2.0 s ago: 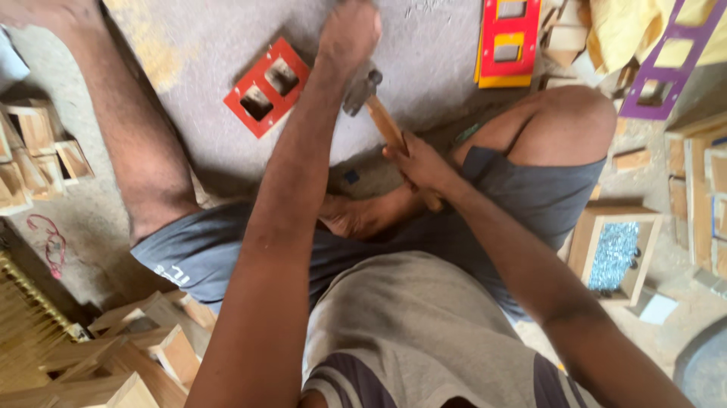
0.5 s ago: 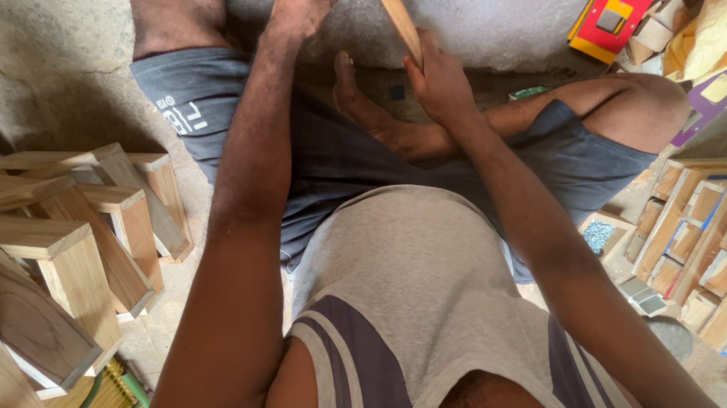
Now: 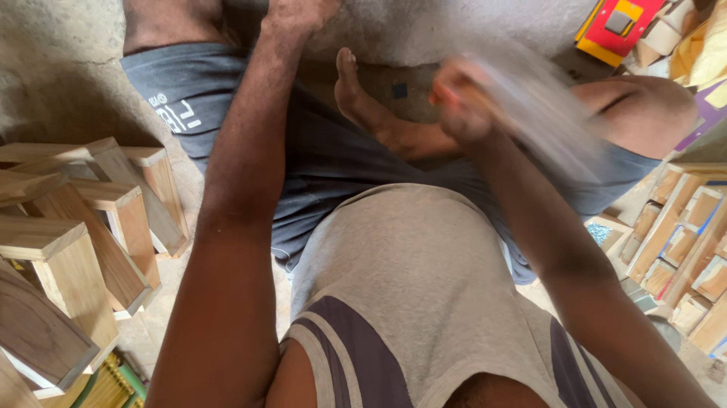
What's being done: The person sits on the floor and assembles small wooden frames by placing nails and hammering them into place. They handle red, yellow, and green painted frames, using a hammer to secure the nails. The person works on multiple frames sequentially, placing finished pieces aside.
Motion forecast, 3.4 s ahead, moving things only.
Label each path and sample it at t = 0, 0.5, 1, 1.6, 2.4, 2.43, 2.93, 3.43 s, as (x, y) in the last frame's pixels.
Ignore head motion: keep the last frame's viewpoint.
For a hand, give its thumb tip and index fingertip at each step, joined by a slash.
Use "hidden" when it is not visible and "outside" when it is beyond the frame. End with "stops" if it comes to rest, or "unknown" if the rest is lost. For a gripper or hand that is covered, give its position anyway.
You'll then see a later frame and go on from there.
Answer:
hammer with wooden handle: (511, 102) (437, 77) (439, 125) (436, 126) (453, 128) (455, 131) (445, 100) (453, 96)
right hand: (426, 73)/(435, 52) (427, 95)/(450, 70) (409, 6)/(426, 16) (427, 116)/(426, 92) (440, 105)/(441, 77) (440, 102)/(441, 73) (433, 101)/(429, 73) (445, 94)/(437, 70)

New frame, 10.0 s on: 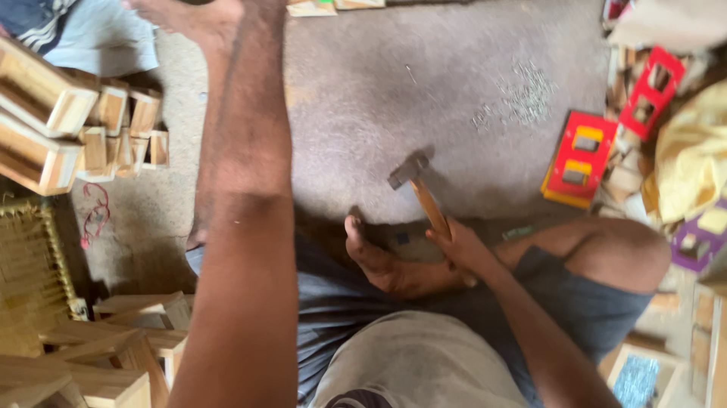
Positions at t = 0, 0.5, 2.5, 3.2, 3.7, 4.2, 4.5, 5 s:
hammer with wooden handle: (429, 206) (422, 208) (496, 200) (457, 166) (475, 193) (472, 244) stops
plain wooden box frame: (40, 85) (1, 35) (399, 140) (404, 132) (401, 139) (397, 149) (381, 158) (379, 174)
bright red two-window faceplate: (583, 153) (583, 153) (583, 153) (583, 153) (583, 153) (590, 138) (591, 156) (396, 166)
right hand: (431, 233)/(440, 231) (419, 230)/(436, 221) (484, 202)/(501, 168) (451, 162)/(465, 133) (467, 202)/(469, 205) (556, 164)/(571, 170) (558, 168)/(583, 176) (427, 181)/(419, 138)

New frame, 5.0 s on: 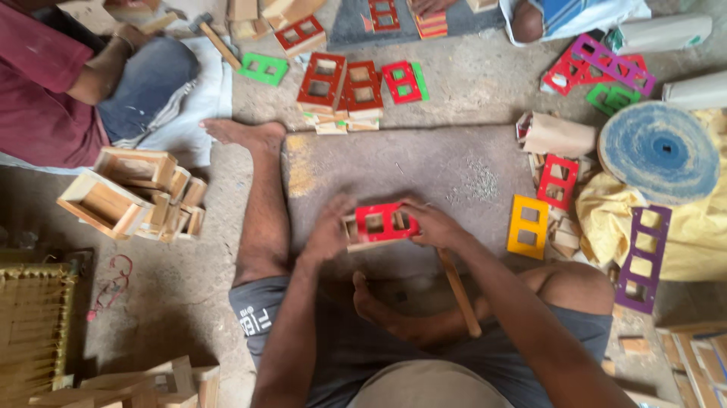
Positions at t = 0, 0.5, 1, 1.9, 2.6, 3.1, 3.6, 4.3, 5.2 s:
bright red two-window faceplate: (386, 222) (378, 226) (378, 229) (367, 224) (358, 225) (352, 231) (353, 230) (352, 228) (353, 223)
left hand: (366, 239)/(355, 200) (358, 250)/(359, 214) (357, 251)/(358, 216) (353, 240)/(350, 230) (353, 238)/(352, 233) (337, 210)/(292, 183) (79, 150)/outside (363, 274)/(360, 254) (386, 239)/(385, 193)
right hand: (412, 238)/(401, 208) (400, 244)/(390, 209) (396, 243)/(387, 207) (397, 236)/(400, 222) (388, 237)/(392, 223) (381, 236)/(384, 222) stops

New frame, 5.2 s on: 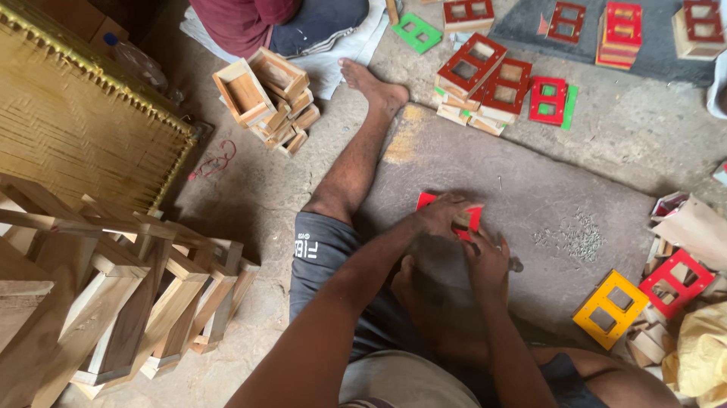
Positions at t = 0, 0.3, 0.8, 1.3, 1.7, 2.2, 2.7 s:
plain wooden box frame: (449, 218) (448, 218) (447, 218) (446, 217) (445, 217) (453, 203) (451, 214)
bright red two-window faceplate: (450, 214) (449, 215) (449, 214) (447, 213) (447, 214) (454, 199) (453, 212)
left hand: (456, 244)/(482, 202) (454, 243)/(481, 206) (454, 242)/(481, 210) (453, 242)/(480, 209) (454, 242)/(479, 211) (467, 225)/(481, 199) unknown
right hand: (462, 241)/(468, 233) (462, 240)/(468, 229) (463, 239)/(468, 229) (462, 239)/(469, 229) (463, 238)/(469, 229) (467, 227)/(472, 216) (470, 247)/(483, 233)

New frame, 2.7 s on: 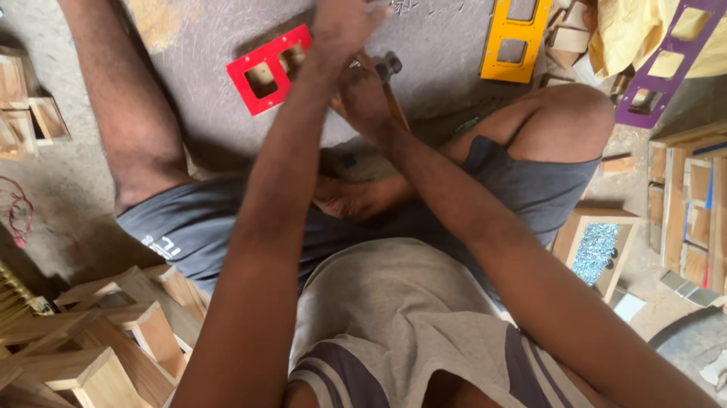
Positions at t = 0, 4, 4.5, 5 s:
hammer with wooden handle: (395, 111) hidden (406, 110) (391, 95)
plain wooden box frame: (273, 73) hidden hidden (289, 40)
bright red two-window faceplate: (273, 69) hidden hidden (288, 36)
right hand: (326, 91)/(324, 63) (400, 68)/(406, 83) (394, 116)/(403, 122) (384, 115)/(387, 119)

